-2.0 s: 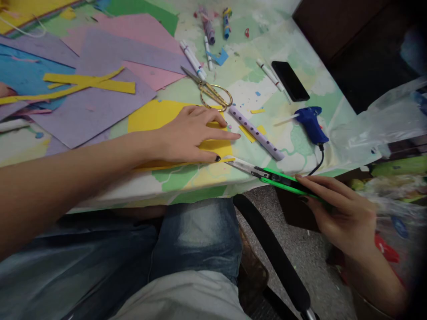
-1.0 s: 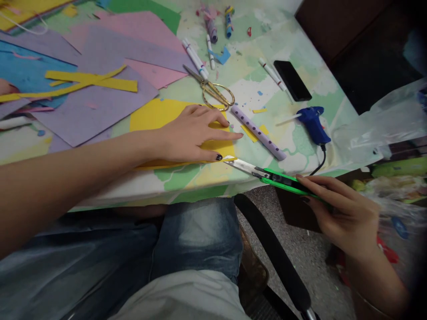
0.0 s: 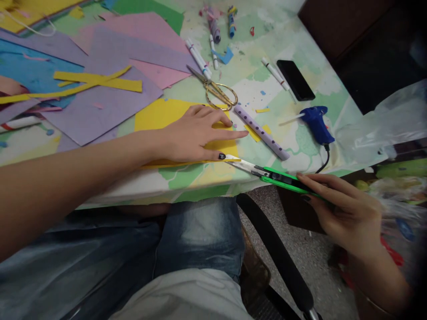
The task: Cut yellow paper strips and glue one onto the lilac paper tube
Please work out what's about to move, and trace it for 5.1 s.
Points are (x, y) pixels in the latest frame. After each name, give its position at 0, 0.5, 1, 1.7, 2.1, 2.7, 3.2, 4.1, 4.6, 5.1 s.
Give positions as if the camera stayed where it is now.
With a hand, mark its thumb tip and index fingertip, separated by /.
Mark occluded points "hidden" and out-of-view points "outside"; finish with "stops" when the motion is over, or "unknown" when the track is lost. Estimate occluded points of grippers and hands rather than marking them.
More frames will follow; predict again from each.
left hand: (227, 155)/(245, 135) (227, 156)/(245, 133) (215, 159)/(247, 131) (215, 159)/(249, 132) (217, 157)/(240, 131) (216, 157)/(213, 156) (218, 159)/(215, 159) (229, 164)/(228, 165) (233, 159)/(231, 164) (232, 159)/(231, 164)
right hand: (309, 195)/(302, 177) (309, 193)/(301, 176) (308, 192)/(301, 175) (308, 195)/(300, 176) (310, 194)/(301, 176) (309, 187)/(298, 170) (310, 183)/(298, 167) (306, 204)/(299, 184) (306, 203)/(299, 183) (307, 197)/(304, 180)

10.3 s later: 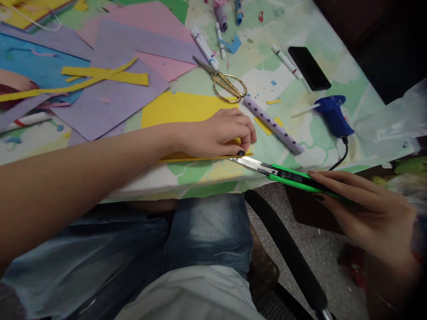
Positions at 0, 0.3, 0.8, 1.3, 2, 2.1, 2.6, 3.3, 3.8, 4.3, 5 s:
green utility knife: (291, 178) (291, 177) (290, 177) (287, 176) (285, 174) (284, 174) (277, 162) (261, 127) (265, 127) stops
yellow paper sheet: (192, 124) (193, 123) (192, 123) (192, 124) (194, 133) (197, 135) (189, 122) (177, 106) (177, 102) stops
left hand: (240, 151)/(240, 157) (241, 152)/(240, 157) (242, 152)/(240, 157) (242, 152)/(240, 157) (211, 110)/(195, 90) (208, 110)/(191, 100) (197, 90)/(185, 91) (201, 90)/(199, 92) (220, 121)/(222, 121) (226, 119)/(238, 123) (228, 117)/(227, 119)
right hand: (320, 195)/(315, 175) (320, 193)/(317, 174) (319, 194)/(315, 175) (316, 193)/(312, 174) (315, 191)/(309, 170) (313, 190)/(307, 169) (306, 177)/(301, 158) (285, 136)/(278, 121) (284, 135)/(281, 118) (283, 135)/(286, 120) (286, 134)/(287, 118)

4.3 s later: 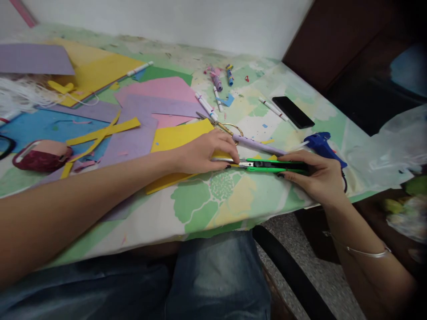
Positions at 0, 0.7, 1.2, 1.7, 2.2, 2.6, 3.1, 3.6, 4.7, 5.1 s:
left hand: (228, 163)/(238, 166) (229, 161)/(229, 163) (230, 161)/(230, 162) (230, 161)/(231, 164) (230, 161)/(231, 163) (230, 160)/(230, 163) (229, 161)/(230, 163) (229, 160)/(231, 163) (229, 160)/(231, 164) (229, 159)/(228, 161)
right hand: (281, 173)/(281, 160) (283, 173)/(282, 159) (286, 172)/(284, 158) (286, 171)/(285, 158) (286, 172)/(286, 159) (287, 174)/(286, 160) (286, 175)/(285, 161) (286, 174)/(285, 160) (283, 171)/(280, 157) (280, 162)/(274, 149)

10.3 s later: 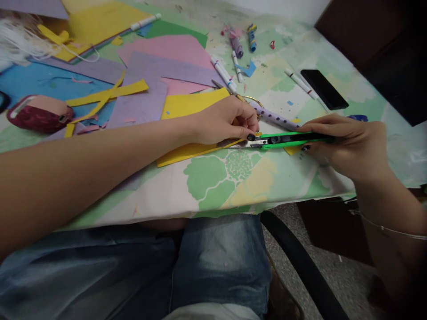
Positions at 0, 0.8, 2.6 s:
green utility knife: (280, 140) (280, 140) (309, 177)
left hand: (249, 135)/(248, 138) (249, 136)/(248, 139) (169, 162)/(162, 172)
right hand: (302, 144)/(298, 127) (302, 143)/(297, 127) (323, 210)/(327, 185)

